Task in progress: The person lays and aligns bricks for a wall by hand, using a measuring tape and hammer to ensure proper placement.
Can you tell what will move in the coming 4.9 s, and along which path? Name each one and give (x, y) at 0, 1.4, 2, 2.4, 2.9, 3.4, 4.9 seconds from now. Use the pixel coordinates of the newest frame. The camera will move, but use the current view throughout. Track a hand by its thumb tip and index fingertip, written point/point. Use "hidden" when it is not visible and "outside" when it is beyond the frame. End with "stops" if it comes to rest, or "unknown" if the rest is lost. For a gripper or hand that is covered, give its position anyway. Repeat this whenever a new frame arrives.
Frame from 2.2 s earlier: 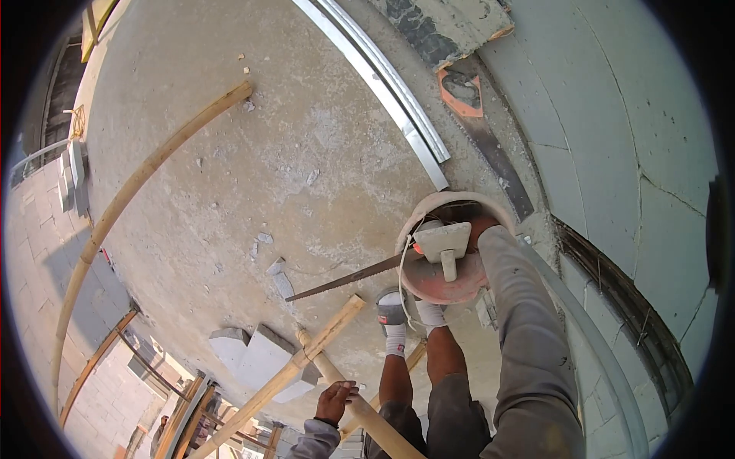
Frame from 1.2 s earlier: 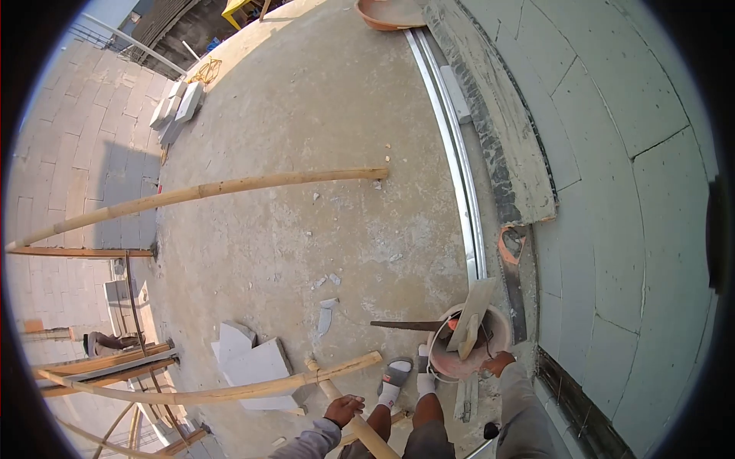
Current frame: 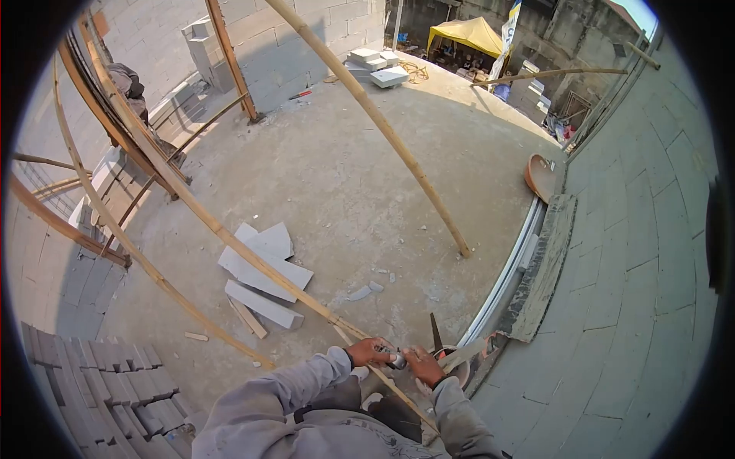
tape measure: (396, 359) outside (167, 456) (182, 458) (129, 382) (97, 341) (74, 315)
left hand: (394, 358)/(393, 351) outside (162, 455)/(170, 452) (169, 453)/(177, 450) (126, 383)/(134, 381) (95, 342)/(104, 344) (72, 314)/(76, 316)
right hand: (406, 354)/(407, 351) outside (155, 446)/(167, 457) (170, 451)/(181, 446) (124, 382)/(128, 382) (95, 340)/(96, 340) (68, 265)/(70, 264)

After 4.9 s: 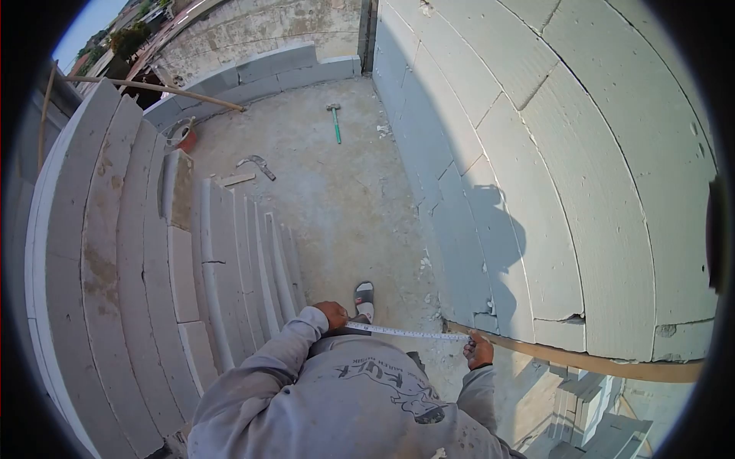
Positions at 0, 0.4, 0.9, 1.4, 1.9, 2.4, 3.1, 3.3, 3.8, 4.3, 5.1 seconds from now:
tape measure: (345, 322) (321, 231) (318, 129) (267, 81) (269, 38) (284, 36) (285, 41) (285, 41) (287, 41) stops
left hand: (344, 323)/(343, 320) (326, 232)/(327, 235) (322, 130)/(320, 136) (271, 85)/(269, 91) (270, 42)/(268, 46) (284, 39)/(282, 42) (286, 45)/(284, 47) stops
right hand: (474, 330)/(473, 335) (421, 208)/(415, 218) (370, 106)/(370, 113) (339, 55)/(339, 59) (325, 33)/(323, 35) (329, 35)/(328, 38) (328, 39)/(327, 41) (328, 39)/(327, 41) (329, 38)/(328, 40) (333, 38)/(332, 41) (335, 38)/(335, 41)

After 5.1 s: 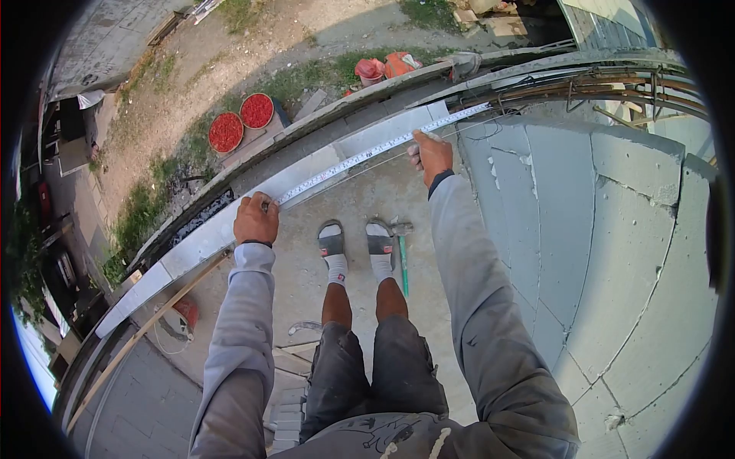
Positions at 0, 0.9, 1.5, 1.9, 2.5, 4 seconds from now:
tape measure: (265, 207) (267, 206) (266, 206) (267, 206) (263, 211) (296, 220)
right hand: (416, 131)/(412, 138) (416, 132)/(412, 138) (415, 133)/(411, 138) (415, 133)/(411, 139) (409, 138)/(405, 144) (394, 151)/(393, 155)

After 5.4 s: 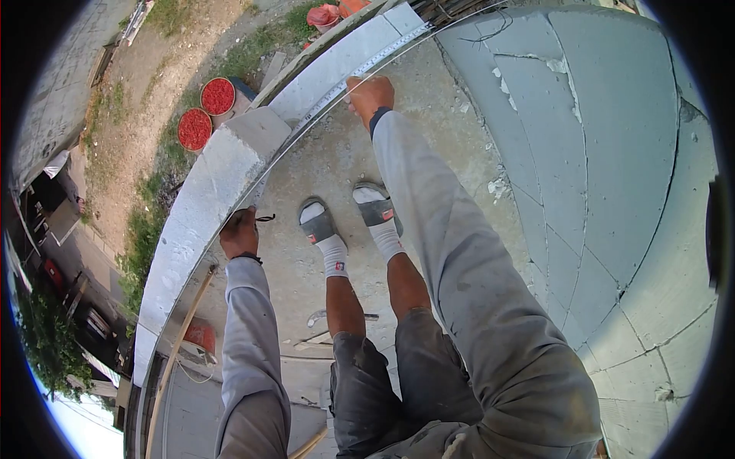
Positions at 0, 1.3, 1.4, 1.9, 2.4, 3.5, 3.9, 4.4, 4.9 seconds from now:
tape measure: (239, 221) (373, 401) (371, 418) (405, 450) (431, 452) (494, 432) (546, 386) (548, 384) (542, 380)
left hand: (251, 210)/(250, 214) (370, 426)/(367, 414) (371, 438)/(369, 426) (407, 457)/(406, 450) (425, 453)/(426, 444) (490, 438)/(486, 433) (541, 389)/(542, 386) (545, 387)/(545, 383) (539, 383)/(539, 379)
right hand: (352, 84)/(350, 92) (363, 321)/(373, 324) (310, 387)/(319, 388) outside/(343, 458) outside (404, 435)/(400, 434) (462, 423)/(457, 422) (503, 405)/(497, 402) (492, 399)/(490, 398)

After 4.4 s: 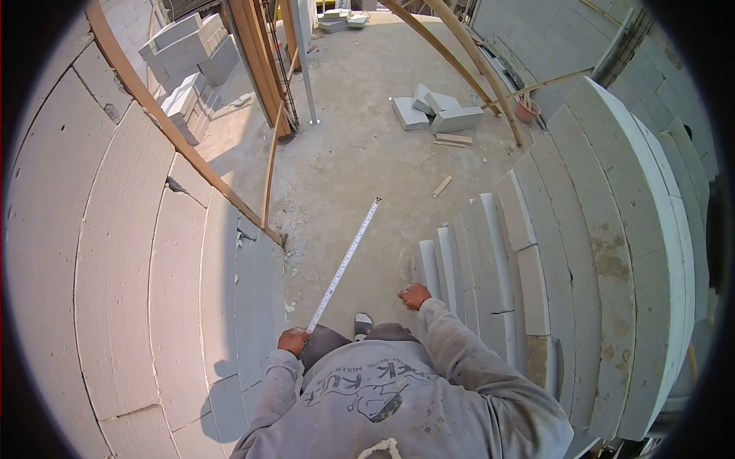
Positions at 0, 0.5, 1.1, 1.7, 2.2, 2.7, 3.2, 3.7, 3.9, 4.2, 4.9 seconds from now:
tape measure: (301, 336) (305, 192) (333, 108) (340, 112) (350, 114) (366, 111) (355, 119) (349, 129) (351, 126) (349, 124) (355, 120)
grey concrete block with angled end: (443, 103) (443, 103) (443, 103) (443, 103) (443, 103) (443, 103) (438, 103) (437, 103) (437, 102) (436, 100) (422, 105)
left hand: (307, 334)/(307, 336) (312, 186)/(311, 190) (337, 104)/(338, 109) (343, 111)/(343, 114) (353, 113)/(352, 116) (369, 111)/(368, 113) (357, 119)/(356, 122) (351, 128)/(351, 131) (354, 126)/(353, 129) (353, 124)/(352, 126) (358, 119)/(357, 122)
right hand: (400, 297)/(405, 296) (412, 230)/(415, 231) (416, 136)/(420, 140) (389, 99)/(391, 95) (392, 126)/(393, 128) (423, 125)/(428, 127) (425, 108)/(430, 98) (430, 109)/(430, 101) (430, 109)/(430, 100) (431, 105)/(433, 95) (410, 116)/(413, 106)

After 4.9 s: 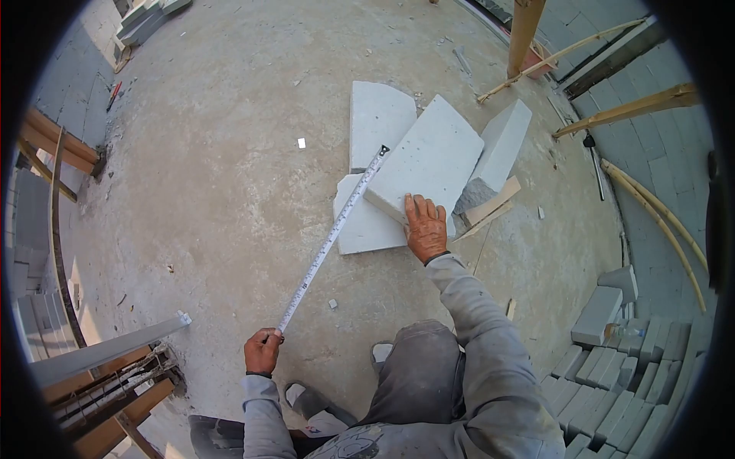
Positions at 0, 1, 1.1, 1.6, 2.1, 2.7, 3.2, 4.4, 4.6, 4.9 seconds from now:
tape measure: (270, 340) (262, 374) (272, 367) (287, 320) (322, 323) (327, 336) (329, 337) (321, 345) (313, 360) (304, 408)
grey concrete block with angled end: (427, 163) (420, 172) (410, 181) (381, 222) (381, 223) (381, 223) (381, 223) (384, 219) (388, 217) (423, 210)
left hand: (275, 334)/(279, 337) (268, 366)/(272, 369) (279, 361)/(282, 364) (300, 318)/(299, 323) (333, 320)/(328, 325) (338, 332)/(334, 337) (340, 333)/(335, 338) (328, 332)/(322, 325) (328, 348)/(305, 334) (331, 394)/(287, 367)
right hand: (411, 228)/(413, 194) (437, 125)/(464, 118) (431, 133)/(456, 122) (447, 178)/(453, 172) (456, 187)/(461, 187) (450, 191)/(454, 189) (452, 190)/(455, 188) (391, 264)/(383, 268) (397, 261)/(393, 261) (435, 256)/(454, 254)

